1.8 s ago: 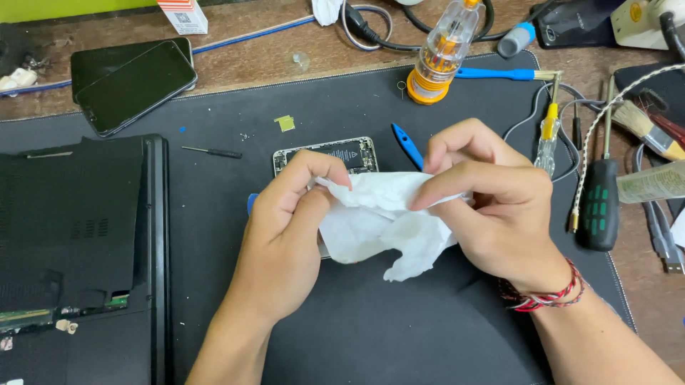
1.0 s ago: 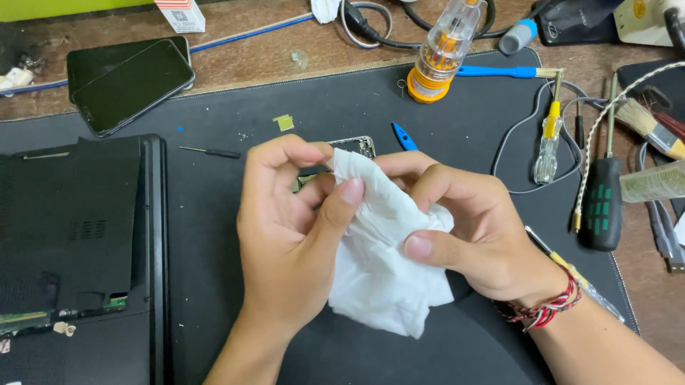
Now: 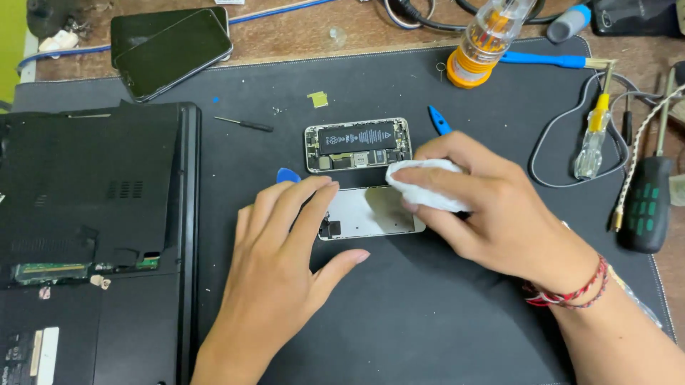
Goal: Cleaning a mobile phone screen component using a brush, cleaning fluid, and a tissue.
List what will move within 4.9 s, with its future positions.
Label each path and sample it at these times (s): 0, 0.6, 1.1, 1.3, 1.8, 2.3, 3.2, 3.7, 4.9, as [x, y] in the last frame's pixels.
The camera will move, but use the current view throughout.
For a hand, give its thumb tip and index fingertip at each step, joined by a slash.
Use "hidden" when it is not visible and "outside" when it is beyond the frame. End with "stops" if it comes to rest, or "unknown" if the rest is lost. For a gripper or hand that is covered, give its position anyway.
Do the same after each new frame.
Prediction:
white tissue: [428, 190] [406, 205] [391, 222] [375, 214] [378, 229] [375, 212] [370, 220] [367, 210] [392, 232]
left hand: [363, 251]/[335, 190] [346, 238]/[330, 192] [347, 237]/[331, 191] [348, 236]/[332, 192] [347, 235]/[329, 192] [349, 236]/[329, 191] [331, 237]/[330, 189] stops
right hand: [412, 201]/[394, 176] [393, 208]/[383, 197] [372, 222]/[372, 216] [357, 210]/[359, 202] [353, 229]/[359, 220] [357, 210]/[353, 199] [364, 227]/[350, 231] [357, 223]/[344, 227] [382, 231]/[370, 238]

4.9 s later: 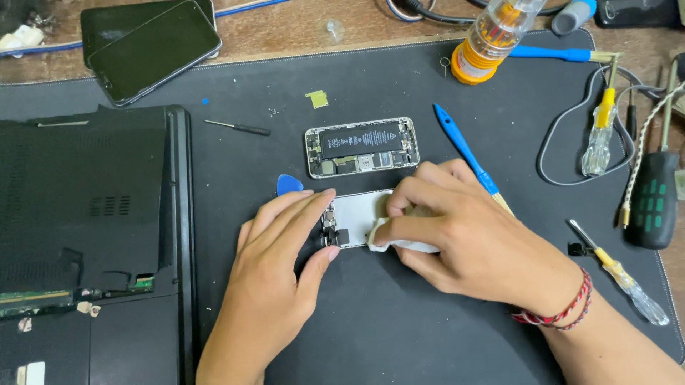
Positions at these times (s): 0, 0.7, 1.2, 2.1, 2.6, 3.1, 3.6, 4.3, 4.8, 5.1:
white tissue: [401, 240] [375, 205] [373, 222] [371, 219] [380, 206] [372, 197] [373, 206] [371, 208] [374, 209] [375, 213]
right hand: [391, 239]/[378, 246] [362, 217]/[347, 220] [362, 229]/[338, 239] [367, 227]/[343, 230] [382, 205]/[349, 215] [362, 199]/[343, 200] [371, 202]/[341, 211] [366, 207]/[339, 214] [380, 203]/[344, 216] [374, 214]/[352, 226]

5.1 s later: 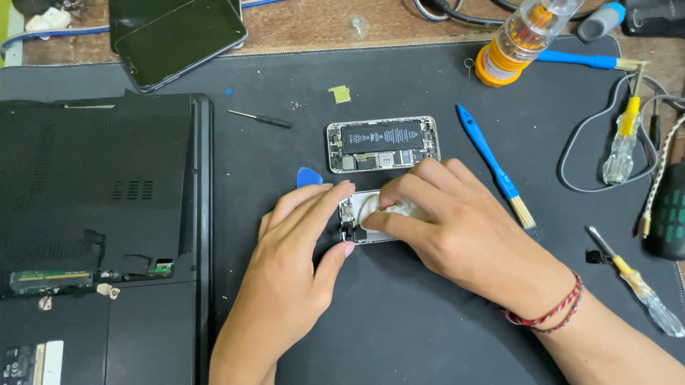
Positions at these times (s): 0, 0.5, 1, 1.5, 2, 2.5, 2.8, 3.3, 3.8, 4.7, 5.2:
white tissue: [396, 210] [402, 212] [404, 210] [392, 222] [385, 229] [407, 211] [418, 212] [428, 221] [427, 217] [440, 210] [476, 182]
white phone screen assembly with metal back: [387, 216] [389, 214] [389, 215] [389, 216] [389, 214] [388, 216] [391, 214] [394, 214] [393, 215] [396, 217] [402, 217]
left hand: [346, 244]/[350, 190] [353, 247]/[352, 190] [351, 231]/[355, 191] [348, 232]/[353, 191] [348, 231]/[353, 189] [347, 232]/[353, 191] [348, 231]/[354, 190] [347, 232]/[355, 191] [352, 234]/[355, 189] [365, 253]/[354, 191] [367, 251]/[357, 197]
right hand: [394, 210]/[372, 221] [404, 220]/[383, 227] [404, 219]/[383, 226] [385, 229]/[367, 229] [376, 236]/[356, 234] [411, 219]/[396, 226] [416, 226]/[407, 231] [432, 235]/[419, 246] [425, 236]/[411, 243] [441, 210]/[428, 213] [482, 181]/[449, 170]

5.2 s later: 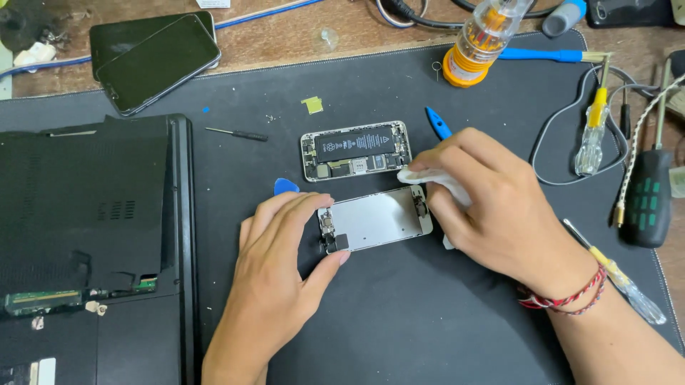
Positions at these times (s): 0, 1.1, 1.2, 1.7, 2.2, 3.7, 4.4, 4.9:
white tissue: [441, 182] [448, 239] [449, 244] [449, 241] [435, 235] [405, 273] [414, 242] [414, 249]
white phone screen assembly with metal back: [375, 220] [379, 244] [378, 250] [377, 246] [351, 232] [337, 258] [356, 302] [371, 314]
left hand: [343, 255]/[329, 204] [328, 228]/[312, 204] [326, 229]/[317, 204] [317, 226]/[318, 206] [298, 218]/[302, 188] [316, 234]/[323, 215] [347, 251]/[360, 233] [367, 285]/[368, 227]
right hand: [447, 181]/[414, 172] [413, 224]/[423, 238] [410, 232]/[420, 243] [412, 224]/[422, 240] [394, 226]/[402, 243] [376, 280]/[386, 281] [375, 264]/[365, 230] [380, 249]/[376, 239]

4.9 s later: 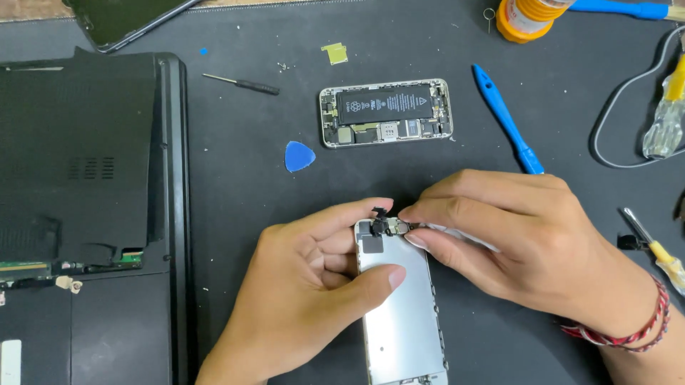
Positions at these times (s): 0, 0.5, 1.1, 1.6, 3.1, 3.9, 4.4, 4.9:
white tissue: [460, 235] [468, 237] [467, 209] [458, 222] [474, 235] [479, 244] [481, 234] [504, 233]
white phone screen assembly with metal back: [399, 308] [414, 307] [425, 293] [423, 293] [417, 288] [415, 301] [405, 259] [411, 243]
left hand: [394, 274]/[395, 205] [406, 289]/[403, 212] [396, 283]/[396, 203] [393, 277]/[393, 199] [384, 262]/[397, 205] [391, 278]/[404, 226] [376, 250]/[380, 199] [381, 259]/[382, 207]
right hand: [418, 232]/[411, 220] [426, 230]/[410, 224] [433, 221]/[405, 216] [430, 241]/[398, 232] [425, 235]/[419, 208] [424, 246]/[420, 227] [424, 241]/[429, 214] [438, 229]/[447, 216]

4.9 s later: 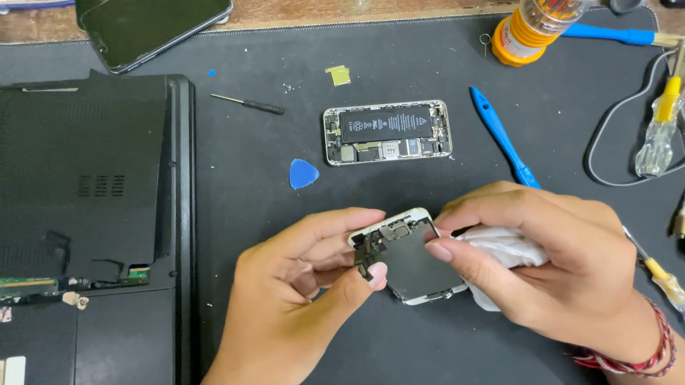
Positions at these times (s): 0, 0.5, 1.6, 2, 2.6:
white tissue: [500, 248] [495, 234] [494, 263] [496, 274] [500, 292]
white phone screen assembly with metal back: [410, 258] [408, 250] [388, 263] [388, 272] [393, 286]
left hand: [380, 273]/[382, 221] [367, 262]/[381, 213] [345, 245]/[350, 214] [346, 244]/[360, 224] [354, 252]/[364, 230]
right hand: [436, 244]/[445, 231] [439, 220]/[440, 212] [431, 262]/[450, 238] [430, 278]/[445, 259] [430, 307]/[449, 276]

